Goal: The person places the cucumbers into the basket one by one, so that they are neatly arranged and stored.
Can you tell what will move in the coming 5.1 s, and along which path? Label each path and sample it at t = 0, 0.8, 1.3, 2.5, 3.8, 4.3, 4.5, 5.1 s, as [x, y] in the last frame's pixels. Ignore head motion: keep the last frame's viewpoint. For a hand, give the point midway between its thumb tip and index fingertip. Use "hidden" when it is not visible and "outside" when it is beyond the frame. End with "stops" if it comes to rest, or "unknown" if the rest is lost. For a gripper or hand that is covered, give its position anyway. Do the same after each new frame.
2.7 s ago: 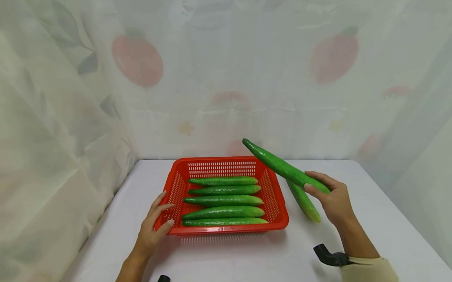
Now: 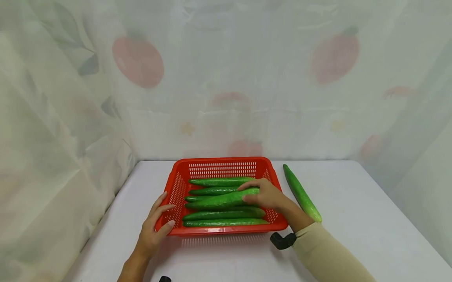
right hand: [235, 196] [241, 188] [248, 185] [286, 181] [311, 193] [309, 200] [308, 201] [305, 207]

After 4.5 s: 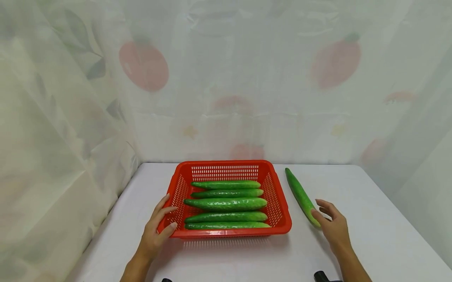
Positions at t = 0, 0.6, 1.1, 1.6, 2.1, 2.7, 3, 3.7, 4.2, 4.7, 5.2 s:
green cucumber with pale end: [302, 198] [302, 197] [302, 198] [305, 199] [310, 199] [317, 190] [317, 182] [297, 171] [277, 166] [259, 166] [245, 165]
right hand: [310, 205] [307, 210] [310, 212] [318, 212] [323, 208] [335, 198] [338, 191] [324, 176] [304, 168] [285, 165] [271, 163]

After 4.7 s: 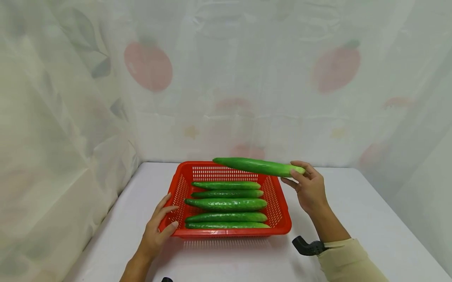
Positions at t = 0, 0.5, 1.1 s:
green cucumber with pale end: [259, 167] [246, 166] [242, 161]
right hand: [285, 166] [271, 164] [268, 156]

